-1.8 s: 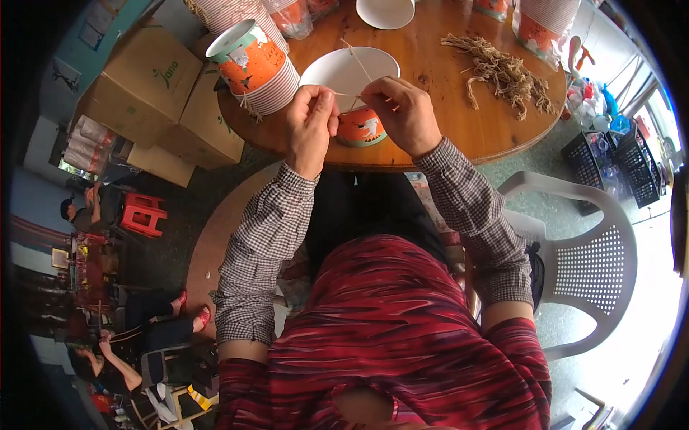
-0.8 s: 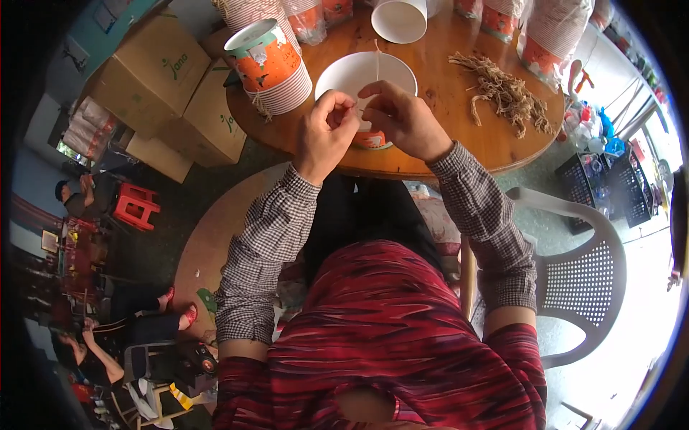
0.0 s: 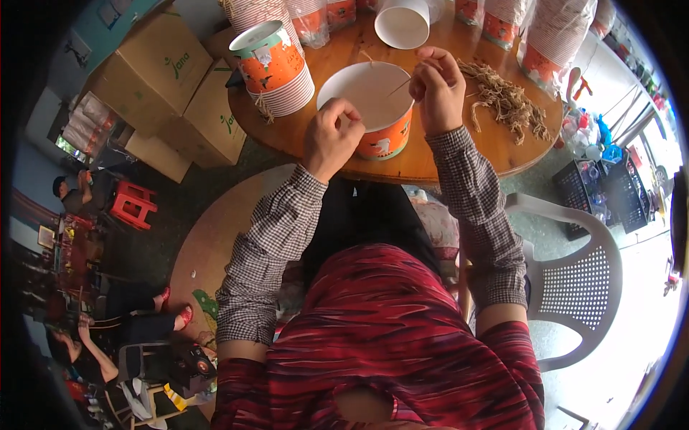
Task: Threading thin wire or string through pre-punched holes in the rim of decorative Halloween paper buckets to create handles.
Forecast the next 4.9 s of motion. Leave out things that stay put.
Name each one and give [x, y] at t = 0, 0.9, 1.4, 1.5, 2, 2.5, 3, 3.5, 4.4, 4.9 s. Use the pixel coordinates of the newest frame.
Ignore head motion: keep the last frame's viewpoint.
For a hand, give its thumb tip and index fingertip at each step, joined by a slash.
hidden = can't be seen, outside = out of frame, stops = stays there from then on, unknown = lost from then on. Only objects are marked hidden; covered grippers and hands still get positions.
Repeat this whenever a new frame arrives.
orange Halloween paper bucket: [371, 110] [392, 116] [358, 111] [348, 109] [335, 33] [271, 33] [267, 61] [255, 69] [267, 57] [267, 57]
piece of twine: [398, 87] [397, 144] [358, 124] [347, 120] [337, 44] [274, 52] [277, 78] [268, 91] hidden hidden
left hand: [358, 122]/[354, 117] [361, 128]/[368, 121] [310, 125]/[310, 120] [307, 130]/[305, 126] [309, 183]/[308, 174] [335, 219]/[334, 210] [339, 226]/[339, 216] [339, 228]/[339, 218] [340, 223]/[335, 201] [317, 213]/[315, 202]
right hand: [424, 64]/[423, 52] [437, 165]/[426, 149] [394, 153]/[397, 140] [382, 149]/[384, 143] [377, 53]/[378, 54] outside [257, 25]/[267, 20] [237, 49]/[253, 36] [365, 112]/[369, 110] [386, 89]/[388, 92]

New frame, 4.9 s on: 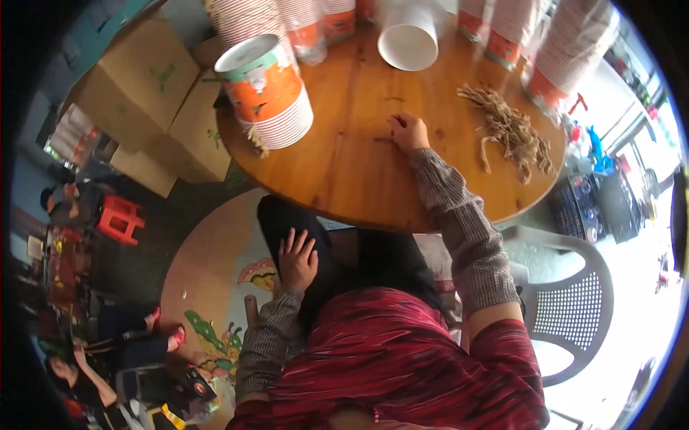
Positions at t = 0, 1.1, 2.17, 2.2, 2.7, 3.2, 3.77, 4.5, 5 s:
orange Halloween paper bucket: [408, 45] [408, 45] [415, 46] [417, 47] [400, 79] [375, 84] [378, 74] [392, 74] [396, 72]
piece of twine: hidden hidden hidden hidden hidden hidden [471, 112] [462, 115] [444, 111]
left hand: [318, 250]/[315, 239] [341, 271]/[340, 268] [288, 238]/[291, 236] [289, 229]/[292, 226] [365, 95]/[350, 87] [348, 94]/[332, 80] [410, 104]/[409, 101] [413, 112]/[411, 113] [400, 101]/[398, 108]
right hand: [393, 117]/[395, 120] [440, 79]/[441, 80] [438, 63]/[442, 60] [437, 64]/[441, 60] [429, 96]/[431, 82] [481, 106]/[483, 104] [428, 109]/[427, 109] [422, 112]/[416, 112] [491, 106]/[497, 108]

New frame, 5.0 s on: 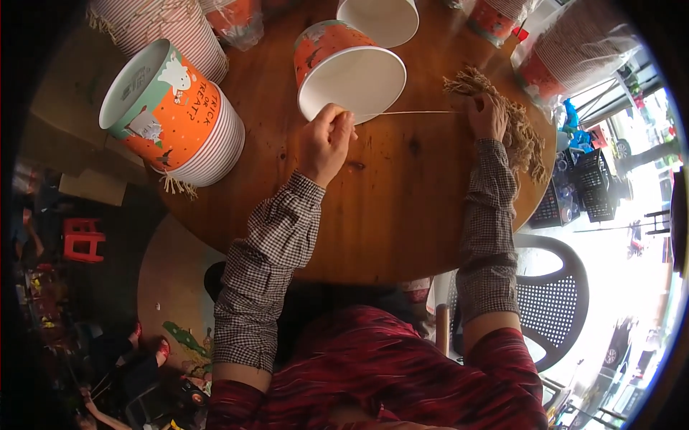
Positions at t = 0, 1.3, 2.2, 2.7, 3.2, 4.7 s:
orange Halloween paper bucket: [349, 75] [333, 78] [332, 79] [297, 75] [329, 68] [328, 68]
piece of twine: [415, 112] [432, 119] [446, 120] [418, 114] [421, 123] [411, 119]
left hand: [354, 113]/[352, 120] [357, 123]/[357, 136] [358, 132]/[354, 123] [345, 119]/[336, 94] [334, 106]/[333, 96] [314, 103]/[314, 91]
right hand: [472, 97]/[478, 99] [369, 134]/[369, 129] [389, 119]/[387, 116] [348, 120]/[348, 120] [356, 117]/[356, 118] [339, 132]/[340, 127]

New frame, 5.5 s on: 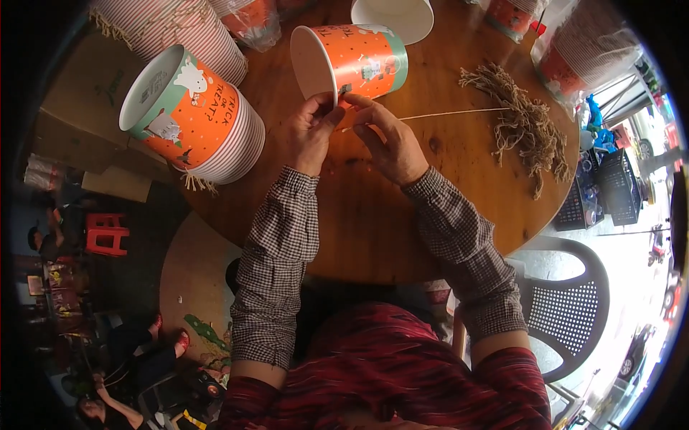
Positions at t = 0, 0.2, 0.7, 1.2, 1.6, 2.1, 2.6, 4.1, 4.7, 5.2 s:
orange Halloween paper bucket: [349, 64] [352, 63] [322, 71] [354, 69] [357, 70] [363, 72] [369, 70] [347, 73] [326, 80] [316, 80]
piece of twine: [431, 115] [431, 117] [428, 115] [430, 117] [433, 115] [434, 121] [435, 117] [442, 124] [439, 120] [434, 110]
left hand: [342, 108]/[341, 95] [343, 109]/[344, 95] [340, 104]/[340, 97] [337, 104]/[336, 92] [344, 113]/[344, 97] [348, 114]/[347, 100] [346, 107]/[346, 92] [369, 122]/[364, 100] [359, 117]/[357, 111] [357, 115]/[354, 111]
right hand: [360, 128]/[358, 119] [363, 126]/[364, 121] [359, 129]/[362, 125] [363, 124]/[364, 119] [363, 127]/[366, 121] [368, 122]/[370, 117] [372, 118]/[374, 114] [373, 115]/[380, 111] [372, 118]/[373, 112] [372, 117]/[371, 105]

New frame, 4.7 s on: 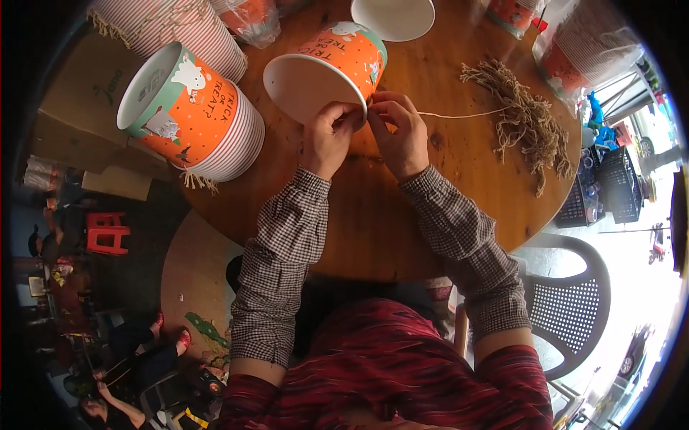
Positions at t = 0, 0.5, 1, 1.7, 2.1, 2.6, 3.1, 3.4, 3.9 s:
orange Halloween paper bucket: [326, 75] [316, 75] [304, 111] [300, 103] [299, 102] [291, 96] [288, 99] [286, 99] [295, 98]
piece of twine: [441, 116] [436, 105] [436, 108] [438, 108] [445, 113] [388, 107] [371, 117] [367, 125] [374, 122]
left hand: [360, 113]/[358, 107] [358, 111]/[355, 107] [377, 124]/[375, 117] [369, 116]/[375, 102] [369, 123]/[382, 99] [363, 112]/[367, 105] [363, 109]/[357, 106] [364, 110]/[358, 107] [367, 115]/[366, 111]
right hand: [373, 113]/[374, 108] [373, 113]/[372, 101] [362, 138]/[364, 121] [372, 123]/[369, 109] [382, 122]/[379, 111] [470, 82]/[470, 77] [386, 125]/[385, 120] [379, 131]/[379, 131] [384, 127]/[382, 117]

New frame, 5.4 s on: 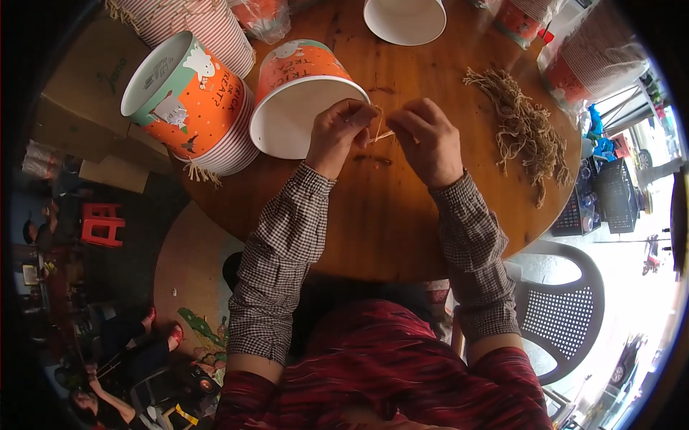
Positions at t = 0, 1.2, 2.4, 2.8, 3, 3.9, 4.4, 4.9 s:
piece of twine: [380, 130] [384, 137] [381, 156] [382, 159] [381, 159] [381, 155] stops
right hand: [400, 122]/[399, 117] [392, 122]/[395, 122] [388, 124]/[391, 122] [385, 129]/[389, 125] [386, 129]/[389, 126] [390, 125]/[390, 120] [388, 125]/[388, 119] [382, 125]/[388, 116]

